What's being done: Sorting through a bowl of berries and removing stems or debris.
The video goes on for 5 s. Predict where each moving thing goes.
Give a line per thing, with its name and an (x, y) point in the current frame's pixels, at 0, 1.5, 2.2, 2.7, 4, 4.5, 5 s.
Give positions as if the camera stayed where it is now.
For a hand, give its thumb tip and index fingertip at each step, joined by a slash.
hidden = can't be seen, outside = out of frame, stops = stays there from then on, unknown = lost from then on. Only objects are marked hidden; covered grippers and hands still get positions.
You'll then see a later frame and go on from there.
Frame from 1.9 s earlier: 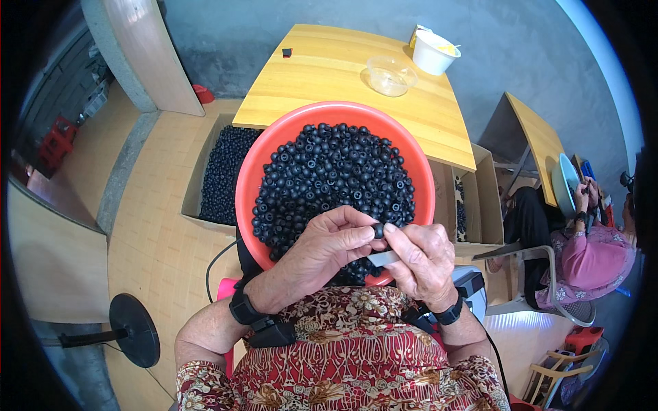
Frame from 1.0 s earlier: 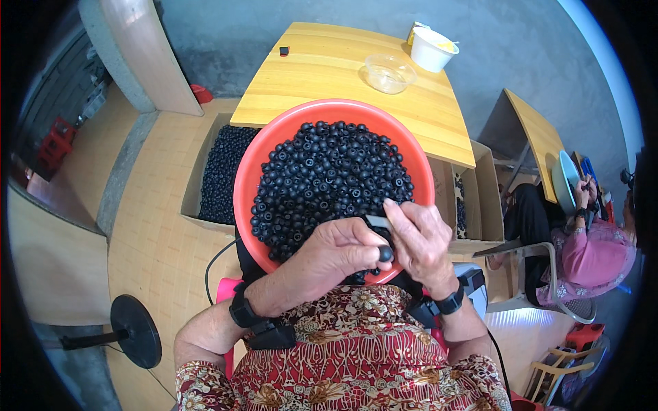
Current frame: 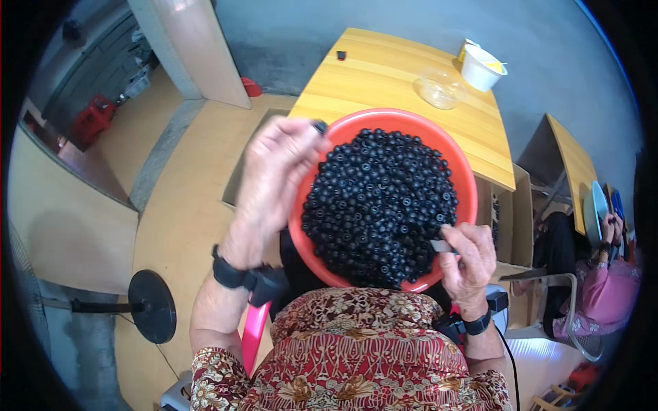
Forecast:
small blade with blue handle: (443, 246) (448, 226) (434, 243) (431, 243) (426, 265) (428, 273) (440, 260)
dark round berry: hidden (428, 231) (428, 235) (427, 236) (424, 240) (426, 239) (325, 138)
left hand: (309, 133)/(310, 130) (424, 237)/(428, 223) (419, 240)/(422, 228) (418, 243)/(418, 234) (417, 243)/(417, 235) (417, 242)/(415, 236) (320, 146)/(316, 139)
right hand: (443, 248)/(445, 231) (447, 236)/(451, 222) (437, 250)/(443, 226) (434, 251)/(438, 226) (429, 258)/(431, 238) (430, 259)/(434, 247) (438, 256)/(439, 239)

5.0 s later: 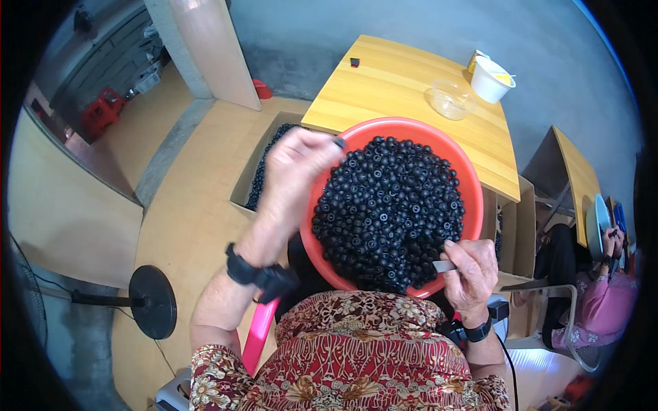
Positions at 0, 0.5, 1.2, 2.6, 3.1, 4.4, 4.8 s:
small blade with blue handle: (445, 265) (468, 237) (454, 232) (444, 256) (439, 253) (447, 261) (443, 259)
dark round berry: hidden hidden (410, 228) (435, 242) stops
left hand: (335, 150)/(330, 143) (387, 208)/(392, 196) (410, 237)/(413, 226) (427, 248)/(430, 236) (427, 251)/(428, 244) (427, 246)/(427, 240) (424, 245)/(427, 237)
right hand: (444, 261)/(446, 244) (463, 239)/(466, 222) (452, 238)/(454, 223) (445, 258)/(451, 233) (443, 254)/(448, 230) (439, 256)/(446, 242) (435, 258)/(442, 238)

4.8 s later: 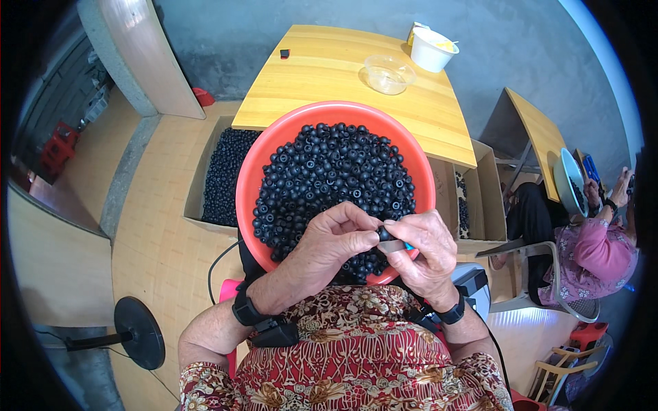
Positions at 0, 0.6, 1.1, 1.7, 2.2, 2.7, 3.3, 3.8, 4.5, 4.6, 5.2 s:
small blade with blue handle: (395, 246) (390, 253) (389, 238) (411, 203) (389, 252) (381, 257) (395, 231) (410, 214) (412, 213) (410, 214) (392, 233)
dark round berry: hidden hidden hidden hidden hidden hidden hidden hidden (373, 212) (374, 212) (381, 225)
left hand: (370, 233)/(373, 224) (368, 231)/(375, 225) (370, 237)/(375, 229) (370, 242)/(372, 236) (368, 236)/(368, 231) (366, 232)/(367, 227) (215, 139)/(210, 130) (353, 197)/(355, 187) (369, 218)/(369, 205) (370, 220)/(369, 206) (372, 233)/(376, 220)
right hand: (387, 245)/(388, 224) (388, 255)/(389, 225) (390, 245)/(391, 216) (406, 211)/(410, 192) (386, 250)/(388, 223) (387, 251)/(382, 232) (397, 231)/(396, 216) (411, 221)/(411, 206) (410, 220)/(413, 202) (410, 221)/(413, 203) (396, 242)/(396, 223)

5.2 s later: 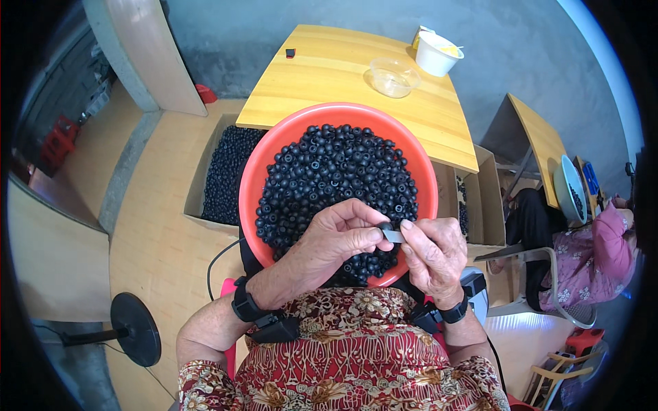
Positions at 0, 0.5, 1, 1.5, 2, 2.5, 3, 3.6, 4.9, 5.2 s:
small blade with blue handle: (396, 236) (391, 236) (403, 205) (393, 250) (388, 259) (399, 244) (390, 246) (383, 262) (391, 238) (389, 239)
dark round berry: (386, 228) (384, 229) (396, 259) (385, 235) (385, 236) (388, 232) (385, 235) (384, 233) stops
left hand: (377, 236)/(381, 223) (372, 234)/(376, 224) (380, 253)/(379, 246) (373, 236)/(372, 231) (375, 239)/(375, 231) (375, 242)/(375, 230) (374, 234)/(380, 221) (376, 238)/(382, 228) (371, 237)/(374, 229) (372, 237)/(373, 229)
right hand: (399, 245)/(401, 227) (397, 245)/(396, 225) (408, 218)/(409, 201) (391, 252)/(396, 229) (391, 253)/(392, 237) (390, 246)/(398, 228) (389, 248)/(390, 227) (390, 254)/(388, 235) (394, 244)/(396, 218) (394, 243)/(395, 217)

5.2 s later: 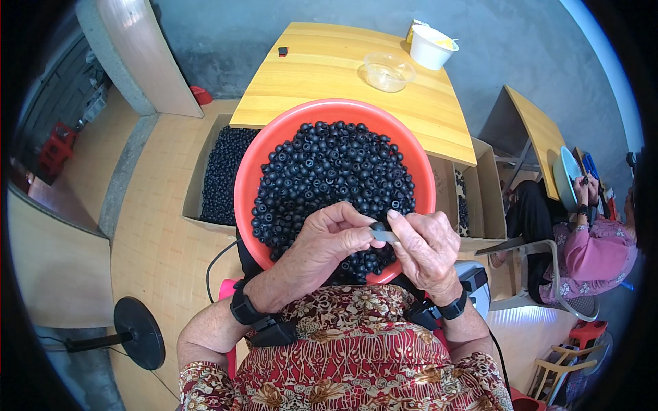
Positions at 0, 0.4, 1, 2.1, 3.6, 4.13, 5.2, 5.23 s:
small blade with blue handle: (386, 236) (388, 234) (387, 232) (384, 225) (379, 256) (391, 241) (402, 218) (402, 218)
left hand: (368, 235)/(369, 227) (366, 232)/(367, 226) (364, 230)/(366, 225) (367, 241)/(369, 232) (363, 225)/(365, 224) (191, 134)/(186, 123) (309, 172)/(314, 163) (310, 172)/(314, 163)
right hand: (391, 240)/(391, 214) (392, 240)/(391, 213) (392, 236)/(392, 210) (396, 227)/(395, 206) (380, 242)/(384, 237) (397, 237)/(396, 230) (403, 220)/(405, 213) (403, 220)/(405, 212)

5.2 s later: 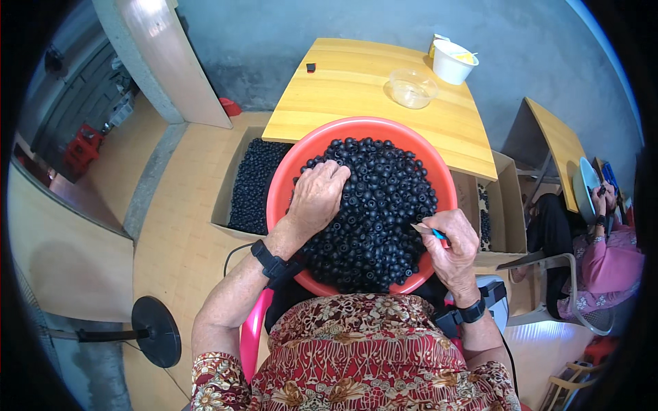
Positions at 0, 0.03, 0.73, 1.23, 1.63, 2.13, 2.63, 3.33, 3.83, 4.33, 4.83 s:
small blade with blue handle: (425, 229) (425, 229) (433, 230) (427, 241) (440, 232) (423, 248) (410, 262) (418, 241) (414, 237) (429, 241) (408, 263)
left hand: (339, 185)/(343, 176) (339, 185)/(344, 176) (405, 224)/(411, 222) (412, 239)/(417, 220) (404, 242)/(407, 221) (406, 246)/(409, 230) (403, 241)/(407, 228) (402, 236)/(405, 223) (399, 236)/(401, 231) stops
right hand: (426, 232)/(428, 224) (426, 231)/(428, 224) (418, 238)/(424, 219) (418, 245)/(423, 231) (434, 240)/(436, 221) (419, 252)/(420, 229) (416, 259)/(415, 237) (423, 245)/(424, 221) (421, 242)/(420, 217) (423, 241)/(429, 218) (416, 256)/(413, 236)

